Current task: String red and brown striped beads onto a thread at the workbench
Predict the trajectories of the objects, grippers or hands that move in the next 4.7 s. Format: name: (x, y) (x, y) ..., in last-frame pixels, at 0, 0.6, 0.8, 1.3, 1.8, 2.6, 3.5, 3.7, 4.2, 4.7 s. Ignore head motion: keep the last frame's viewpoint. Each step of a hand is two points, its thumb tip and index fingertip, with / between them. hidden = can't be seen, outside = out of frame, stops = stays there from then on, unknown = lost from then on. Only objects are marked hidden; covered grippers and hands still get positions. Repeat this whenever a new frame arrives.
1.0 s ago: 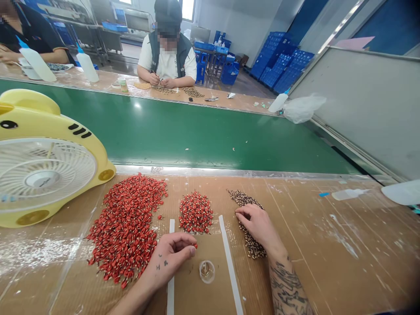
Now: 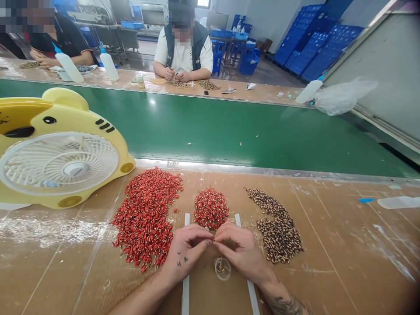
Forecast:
thin wooden stick: (222, 266) (222, 266) (222, 266) (222, 266) (222, 266) (222, 262) (222, 271) (222, 267) (229, 248) (226, 245)
left hand: (209, 241)/(215, 241) (210, 241)/(217, 242) (211, 243)/(216, 243) (211, 246)/(212, 248) (204, 229)/(210, 232) (176, 213)/(179, 221) (214, 245)/(216, 246) stops
right hand: (216, 241)/(216, 248) (216, 240)/(215, 246) (215, 241)/(214, 245) (215, 243)/(213, 248) (226, 228)/(221, 230) (223, 260)/(223, 265) (226, 269)/(227, 274) (224, 267)/(226, 274) (242, 247)/(240, 251) (234, 244)/(235, 250)

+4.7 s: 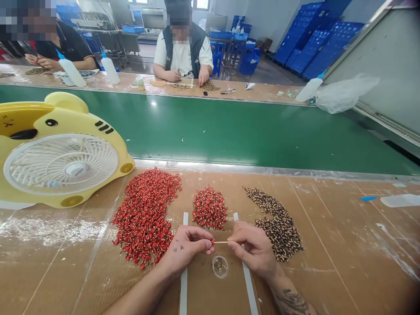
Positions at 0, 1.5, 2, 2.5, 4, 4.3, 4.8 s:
thin wooden stick: (222, 242) (219, 264) stops
red striped bead: (213, 242) (208, 233) (211, 234) (211, 233) hidden hidden hidden
brown striped bead: hidden (241, 216) (214, 233) (213, 234) hidden hidden hidden
left hand: (214, 242)/(214, 241) (210, 234)/(209, 233) (213, 235)/(214, 235) (213, 236)/(212, 235) (201, 225)/(207, 229) (193, 213)/(200, 214) (170, 224)/(174, 230)
right hand: (231, 242)/(232, 248) (243, 214)/(242, 217) (216, 231)/(217, 235) (215, 234)/(215, 238) (221, 231)/(217, 226) (223, 240)/(219, 242) (219, 259)/(218, 263)

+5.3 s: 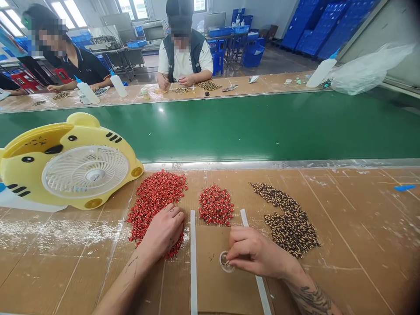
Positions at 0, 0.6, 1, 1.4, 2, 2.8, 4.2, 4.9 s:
thin wooden stick: (228, 261) (228, 261) (231, 236) (230, 237) (229, 237) (227, 257) stops
red striped bead: hidden (221, 240) (220, 237) (220, 238) (220, 238) (219, 235) stops
left hand: (181, 221)/(184, 229) (217, 242)/(227, 244) (220, 242)/(224, 241) (220, 242)/(223, 239) (219, 242)/(223, 241) (219, 238)/(218, 237) (215, 234)/(220, 237) (216, 235)/(220, 239)
right hand: (229, 260)/(228, 264) (229, 255)/(233, 262) (241, 233)/(241, 240) (237, 234)/(237, 240) (237, 232)/(241, 241) (284, 213)/(277, 211) (228, 230)/(225, 235) (223, 233)/(221, 237)

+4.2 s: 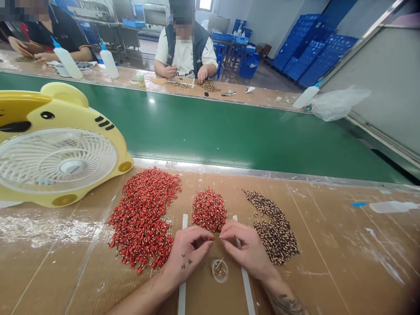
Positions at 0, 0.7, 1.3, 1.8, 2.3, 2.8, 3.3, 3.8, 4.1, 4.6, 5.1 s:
thin wooden stick: (220, 267) (220, 267) (220, 267) (220, 267) (220, 267) (220, 267) (220, 266) (219, 267) (220, 265) (224, 267) (224, 242)
red striped bead: hidden hidden hidden hidden hidden hidden hidden hidden (207, 235) (211, 240) (213, 242)
left hand: (209, 242)/(215, 245) (211, 243)/(215, 247) (209, 244)/(214, 249) (209, 246)/(213, 253) (201, 224)/(205, 227) (174, 224)/(177, 227) (169, 226)/(174, 235) (180, 227)/(185, 230) (208, 236)/(206, 233) (213, 240)/(210, 239) (215, 241)/(212, 242)
right hand: (224, 239)/(221, 244) (218, 241)/(217, 246) (217, 243)/(216, 245) (218, 246)/(216, 249) (222, 235)/(218, 234) (221, 259)/(219, 256) (221, 264)/(224, 266) (221, 267)/(225, 268) (223, 262)/(227, 268) (230, 263)/(235, 270) (235, 241)/(235, 250)

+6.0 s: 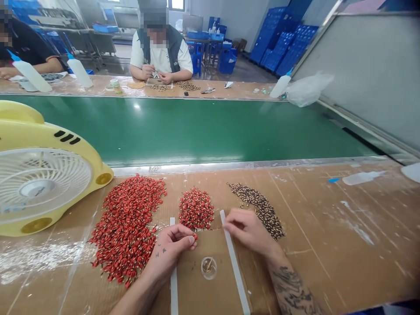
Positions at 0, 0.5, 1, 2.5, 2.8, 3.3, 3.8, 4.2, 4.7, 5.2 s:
red striped bead: (195, 237) (196, 238) (196, 236) (201, 244) (201, 234) hidden hidden hidden hidden hidden
brown striped bead: hidden hidden (206, 229) (203, 244) hidden hidden hidden hidden hidden hidden
red striped bead: hidden hidden hidden hidden hidden hidden hidden (180, 232) (190, 240) (190, 242)
left hand: (197, 238)/(195, 238) (197, 238)/(194, 239) (196, 238)/(196, 238) (201, 245)/(202, 247) (196, 236)/(199, 237) (169, 212)/(174, 214) (153, 233)/(159, 239) (178, 237)/(182, 232) (190, 243)/(188, 238) (191, 247)/(188, 240)
right hand: (225, 226)/(229, 231) (246, 207)/(241, 209) (211, 226)/(207, 228) (202, 245)/(204, 248) (202, 239)/(203, 238) (206, 250)/(206, 249) (208, 262)/(212, 261) (208, 265)/(210, 263) (209, 266)/(213, 269) (208, 264)/(214, 270)

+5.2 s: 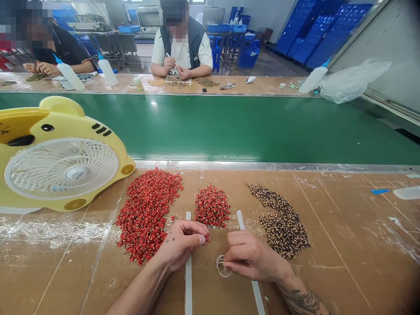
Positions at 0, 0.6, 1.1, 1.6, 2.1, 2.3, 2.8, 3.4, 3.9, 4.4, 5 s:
thin wooden stick: (223, 264) (224, 265) (230, 249) (224, 242) (229, 248) (226, 262) stops
brown striped bead: hidden hidden hidden hidden hidden hidden hidden (265, 207) (260, 206) (217, 232) (214, 236)
left hand: (208, 241)/(205, 235) (211, 243)/(209, 237) (216, 246)/(214, 240) (215, 248)/(215, 245) (215, 247)/(214, 244) (214, 244)/(213, 242) (214, 245)/(212, 242) (213, 244)/(212, 242) (213, 244)/(212, 241) (212, 240)/(214, 238) (215, 240)/(216, 241)
right hand: (225, 262)/(230, 268) (225, 261)/(227, 264) (240, 249)/(239, 253) (232, 241)/(231, 247) (235, 244)/(246, 258) (233, 247)/(246, 255) (275, 211)/(268, 210) (269, 211)/(263, 210) (260, 207)/(258, 208) (219, 232)/(217, 232) (214, 239)/(217, 241)

